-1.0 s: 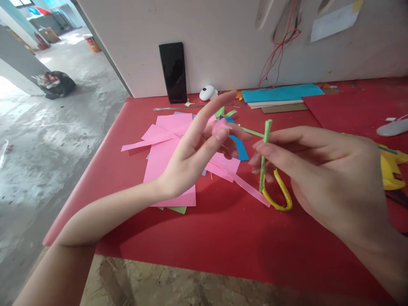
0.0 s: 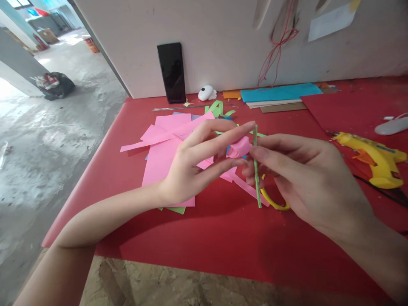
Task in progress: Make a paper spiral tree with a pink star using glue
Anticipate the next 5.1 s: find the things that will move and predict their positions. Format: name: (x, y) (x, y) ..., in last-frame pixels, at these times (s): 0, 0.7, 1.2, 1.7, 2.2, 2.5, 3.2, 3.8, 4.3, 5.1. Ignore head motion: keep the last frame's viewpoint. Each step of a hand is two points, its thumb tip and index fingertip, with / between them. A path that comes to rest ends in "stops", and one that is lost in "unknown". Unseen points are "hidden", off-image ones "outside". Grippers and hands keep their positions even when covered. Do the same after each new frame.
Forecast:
green rolled paper stick: (257, 167) (266, 132) (263, 158) (287, 164) (291, 167) (288, 185) (296, 162) (286, 170) (279, 180) (279, 146)
pink paper star: (240, 149) (232, 148) (235, 152) (246, 152) (248, 164) (258, 179) (264, 188) (253, 170) (249, 173) (257, 165)
left hand: (241, 158)/(275, 129) (228, 149)/(247, 139) (240, 149)/(238, 141) (243, 156)/(225, 165) (240, 170)/(228, 184) (251, 188)/(236, 197) (258, 197)/(242, 196) (262, 180)/(234, 191) (252, 179)/(235, 192) (254, 168)/(235, 186)
right hand: (246, 150)/(244, 148) (254, 141)/(245, 144) (253, 147)/(237, 155) (255, 148)/(248, 154) (250, 161)/(255, 167) (264, 182)/(262, 184) (284, 180)/(279, 182) (259, 160)/(261, 177) (257, 166)/(266, 189) (249, 140)/(279, 171)

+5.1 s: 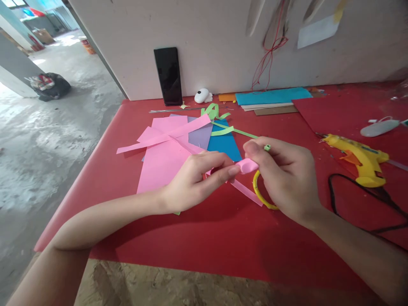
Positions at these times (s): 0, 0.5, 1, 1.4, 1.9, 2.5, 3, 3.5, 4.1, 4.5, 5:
green rolled paper stick: (266, 148) (260, 162) (255, 152) (260, 154) (262, 138) (232, 156) (238, 149) (235, 157) (237, 168) (244, 184) (246, 196)
pink paper star: (247, 166) (242, 169) (236, 161) (236, 160) (215, 161) hidden hidden hidden hidden (225, 163) (225, 163)
yellow hot glue gun: (360, 155) (360, 155) (360, 155) (360, 155) (360, 155) (360, 155) (360, 155) (360, 155) (360, 155) (360, 155) (370, 155)
left hand: (245, 168)/(227, 186) (245, 171)/(231, 191) (250, 166)/(221, 183) (240, 167)/(236, 159) (216, 166)/(222, 158) (243, 159)/(235, 168) (242, 163)/(240, 165) (241, 149)/(259, 168) (254, 171)/(245, 186) (259, 189)/(244, 203) (260, 198)/(238, 204)
right hand: (240, 141)/(267, 171) (243, 149)/(271, 183) (236, 145)/(257, 172) (234, 146)/(248, 167) (261, 107)/(259, 133) (234, 138)/(227, 149) (238, 140)/(239, 152) (238, 143)/(244, 148) (244, 149)/(242, 152) (293, 156)/(286, 157) (361, 160)/(354, 161)

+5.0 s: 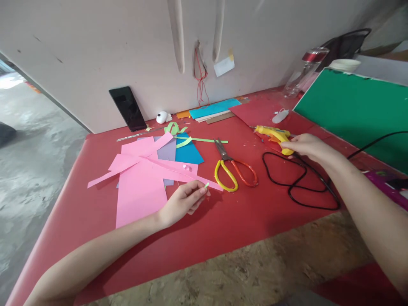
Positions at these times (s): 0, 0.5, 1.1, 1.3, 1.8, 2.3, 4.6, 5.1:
green rolled paper stick: (205, 187) (209, 191) (211, 193) (212, 194) (209, 189) (209, 156) hidden hidden
yellow hot glue gun: (278, 136) (291, 134) (298, 128) (297, 125) (294, 128) (287, 135) (295, 128) (311, 121)
red paper sheet: (257, 112) (262, 101) (271, 88) (271, 101) (244, 114) (244, 114) hidden (249, 108)
left hand: (211, 184)/(204, 196) (214, 190)/(214, 200) (215, 194)/(213, 204) (216, 194)/(215, 205) (213, 188)/(213, 199) (212, 144)/(213, 154) unknown
right hand: (278, 140)/(277, 141) (296, 138)/(287, 139) (303, 145)/(288, 136) (304, 145)/(290, 135) (288, 132)/(281, 135) (282, 138)/(277, 144) (289, 133)/(285, 138) (313, 122)/(303, 134)

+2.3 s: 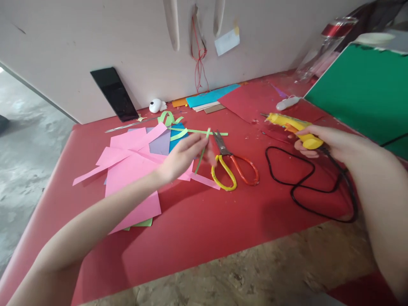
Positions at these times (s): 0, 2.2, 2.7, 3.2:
green rolled paper stick: (203, 151) hidden hidden (271, 131)
yellow hot glue gun: (295, 127) (304, 118) (325, 111) (317, 114)
red paper sheet: (247, 101) hidden (253, 95) (258, 96)
right hand: (288, 130)/(282, 137) (297, 125)/(291, 130) (327, 111)/(314, 126) (319, 114)/(300, 122)

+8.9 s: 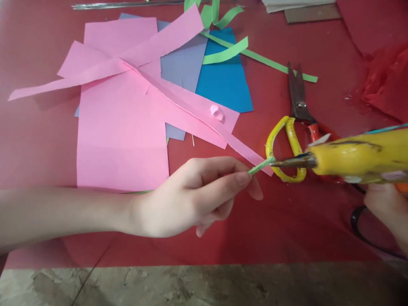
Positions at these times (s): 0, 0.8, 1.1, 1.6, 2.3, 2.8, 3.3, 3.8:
green rolled paper stick: (256, 169) (248, 172) (255, 179) (241, 182) (205, 157) hidden hidden hidden
pink paper star: (217, 112) (217, 112) (217, 112) (217, 112) (246, 73) hidden hidden hidden
left hand: (250, 173)/(252, 202) (244, 176)/(245, 199) (254, 187)/(248, 208) (242, 189)/(231, 206) (181, 164)/(186, 162) unknown

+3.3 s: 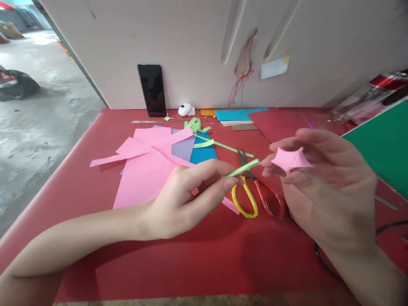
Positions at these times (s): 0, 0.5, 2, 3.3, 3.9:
green rolled paper stick: (238, 171) (239, 175) (245, 186) (228, 224) (230, 223)
pink paper star: (290, 160) (267, 175) (258, 179) (245, 198) (245, 197)
left hand: (233, 177)/(234, 186) (236, 183)/(232, 196) (246, 196)/(243, 205) (258, 208)/(256, 217) (258, 211)/(260, 219)
right hand: (271, 166)/(302, 136) (254, 182)/(273, 163) (247, 186)/(266, 168) (244, 204)/(242, 194) (243, 203)/(238, 194)

